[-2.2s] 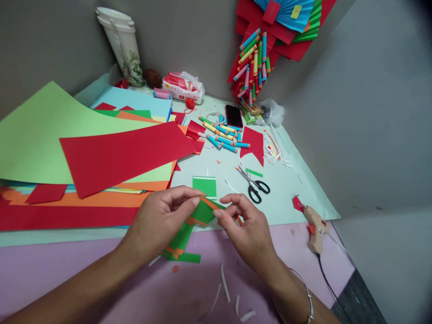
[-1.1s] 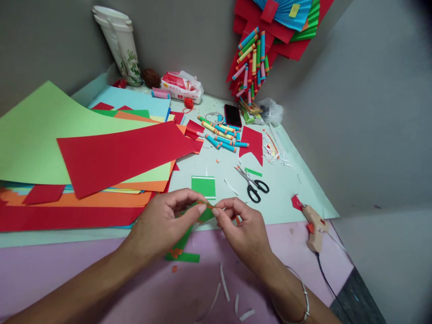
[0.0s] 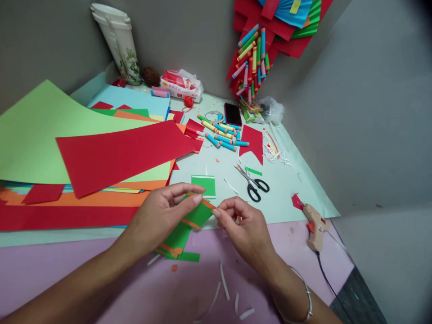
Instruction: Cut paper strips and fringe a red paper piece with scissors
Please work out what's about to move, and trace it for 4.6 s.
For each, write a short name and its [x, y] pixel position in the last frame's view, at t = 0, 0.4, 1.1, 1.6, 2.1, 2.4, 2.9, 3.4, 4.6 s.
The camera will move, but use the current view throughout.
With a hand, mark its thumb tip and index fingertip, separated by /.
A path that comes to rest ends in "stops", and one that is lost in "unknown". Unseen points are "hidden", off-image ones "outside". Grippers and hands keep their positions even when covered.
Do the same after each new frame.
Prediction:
green paper square with orange borders: [198, 214] [196, 216] [198, 218] [189, 220] [185, 206] [183, 204] [181, 205] [179, 203] [182, 208]
long orange paper strip: [212, 207] [212, 207] [214, 209] [214, 203] [202, 175] [202, 175] [200, 172] [198, 170] [200, 176]
black-handled scissors: [253, 184] [253, 184] [253, 184] [253, 184] [249, 182] [248, 184] [251, 183] [225, 205] [212, 215]
left hand: [206, 197]/[205, 198] [203, 193]/[207, 205] [205, 201]/[206, 200] [204, 205]/[201, 206] [194, 185]/[193, 184] [190, 184]/[190, 186] [188, 181]/[189, 181] [185, 178]/[186, 183] [188, 183]/[188, 188]
right hand: [216, 212]/[217, 216] [217, 212]/[220, 217] [221, 213]/[219, 218] [225, 213]/[220, 211] [255, 193]/[251, 182] [253, 190]/[251, 184] [256, 191]/[255, 189] [229, 214]/[222, 196] [215, 224]/[205, 208]

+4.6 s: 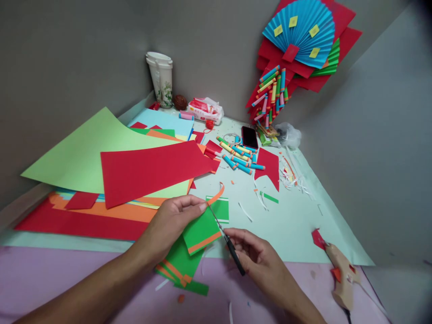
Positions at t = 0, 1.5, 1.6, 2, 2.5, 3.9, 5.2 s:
green paper square with orange borders: [201, 231] [200, 243] stops
green paper square with white tape: [220, 209] [220, 209] [220, 209] [220, 209] [214, 207] [224, 213] [218, 223]
long orange paper strip: [217, 196] [216, 199] [216, 199] [216, 199] [217, 207] hidden hidden
black-handled scissors: [229, 243] [251, 215] [251, 214] [265, 214] stops
right hand: [231, 253]/[222, 233] [260, 224]/[253, 213] [258, 223]/[252, 212] [218, 213]/[210, 206] [222, 209]/[220, 211] [226, 205]/[224, 205] [220, 210]/[215, 214]

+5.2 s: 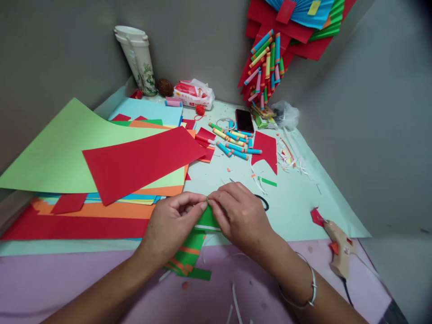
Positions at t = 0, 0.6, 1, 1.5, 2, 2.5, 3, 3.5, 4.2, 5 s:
green paper square with white tape: [209, 217] [210, 216] [210, 217] [210, 216] [209, 216] [210, 217] [204, 213] [204, 212] [195, 205] [190, 191]
left hand: [208, 204]/[208, 205] [209, 204]/[209, 204] [209, 203]/[210, 203] [209, 205]/[210, 204] [209, 205]/[210, 205] [210, 204]/[211, 202] [205, 202]/[206, 200] [206, 206]/[210, 203] [193, 188]/[192, 186] [184, 180]/[182, 177]
right hand: [213, 201]/[209, 205] [213, 200]/[209, 203] [213, 200]/[209, 203] [214, 200]/[210, 203] [214, 200]/[209, 203] [214, 199]/[209, 202] [216, 202]/[210, 204] [217, 204]/[212, 207] [247, 189]/[245, 192] [215, 207]/[213, 210]

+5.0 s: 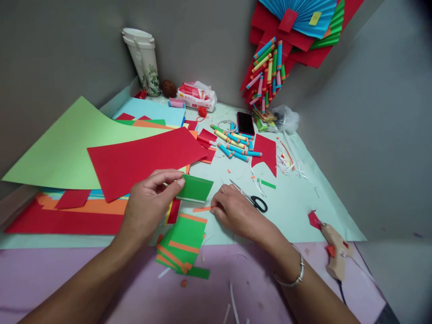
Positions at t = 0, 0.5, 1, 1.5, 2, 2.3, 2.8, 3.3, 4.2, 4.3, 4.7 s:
green paper square with white tape: [195, 188] [191, 188] [191, 188] [191, 189] [198, 202] stops
long orange paper strip: [203, 210] [204, 207] [207, 202] [223, 178] [210, 193] stops
left hand: [187, 179]/[184, 176] [184, 176]/[182, 174] [183, 177]/[181, 174] [185, 177]/[184, 175] [200, 189]/[200, 186] [201, 190]/[201, 186] [202, 190]/[202, 186] [201, 190]/[201, 188] [199, 191]/[198, 188] stops
right hand: [215, 206]/[213, 209] [216, 206]/[214, 210] [216, 205]/[214, 210] [227, 187]/[227, 188] [217, 199]/[217, 202] [217, 200]/[217, 203] [216, 201]/[215, 204] [215, 201]/[214, 204] [214, 202]/[214, 205] stops

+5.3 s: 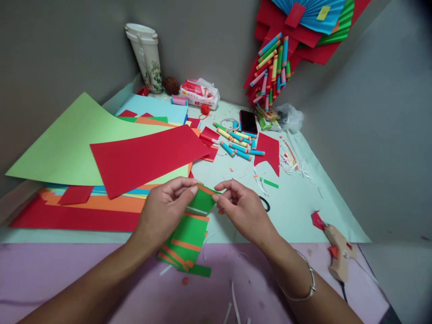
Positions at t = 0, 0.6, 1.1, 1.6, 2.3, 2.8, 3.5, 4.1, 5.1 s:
green paper square with white tape: [201, 200] [201, 200] [201, 208] [200, 204] [198, 209] [196, 218] [193, 213] [191, 211] [191, 204]
long orange paper strip: [211, 193] [211, 193] [208, 198] [209, 194] [211, 196] [212, 206] [223, 193] [222, 188] [216, 172]
black-handled scissors: [264, 202] [264, 202] [264, 202] [264, 202] [264, 202] [264, 202] [251, 191] [251, 200] [229, 224]
left hand: [200, 188]/[199, 187] [200, 188]/[199, 187] [208, 193]/[206, 195] [203, 189]/[202, 190] [205, 189]/[203, 187] [211, 207]/[205, 207] [208, 196]/[205, 194] [205, 192]/[201, 194] [198, 184]/[196, 183]
right hand: [215, 197]/[214, 193] [215, 198]/[215, 199] [213, 203]/[213, 203] [215, 197]/[215, 201] [219, 200]/[216, 203] [218, 209]/[213, 211] [247, 192]/[244, 187] [260, 208]/[254, 199] [233, 233]/[221, 214]

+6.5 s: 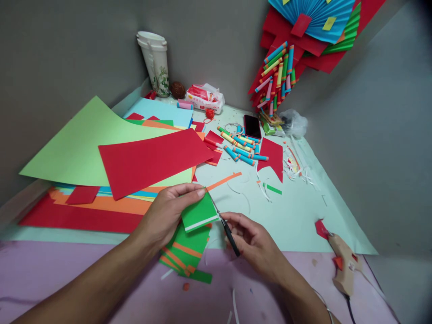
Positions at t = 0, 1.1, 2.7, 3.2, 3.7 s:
long orange paper strip: [223, 181] [210, 180] stops
black-handled scissors: [227, 229] [245, 206] [239, 201] stops
right hand: [227, 237]/[218, 219] [251, 213]/[245, 198] unknown

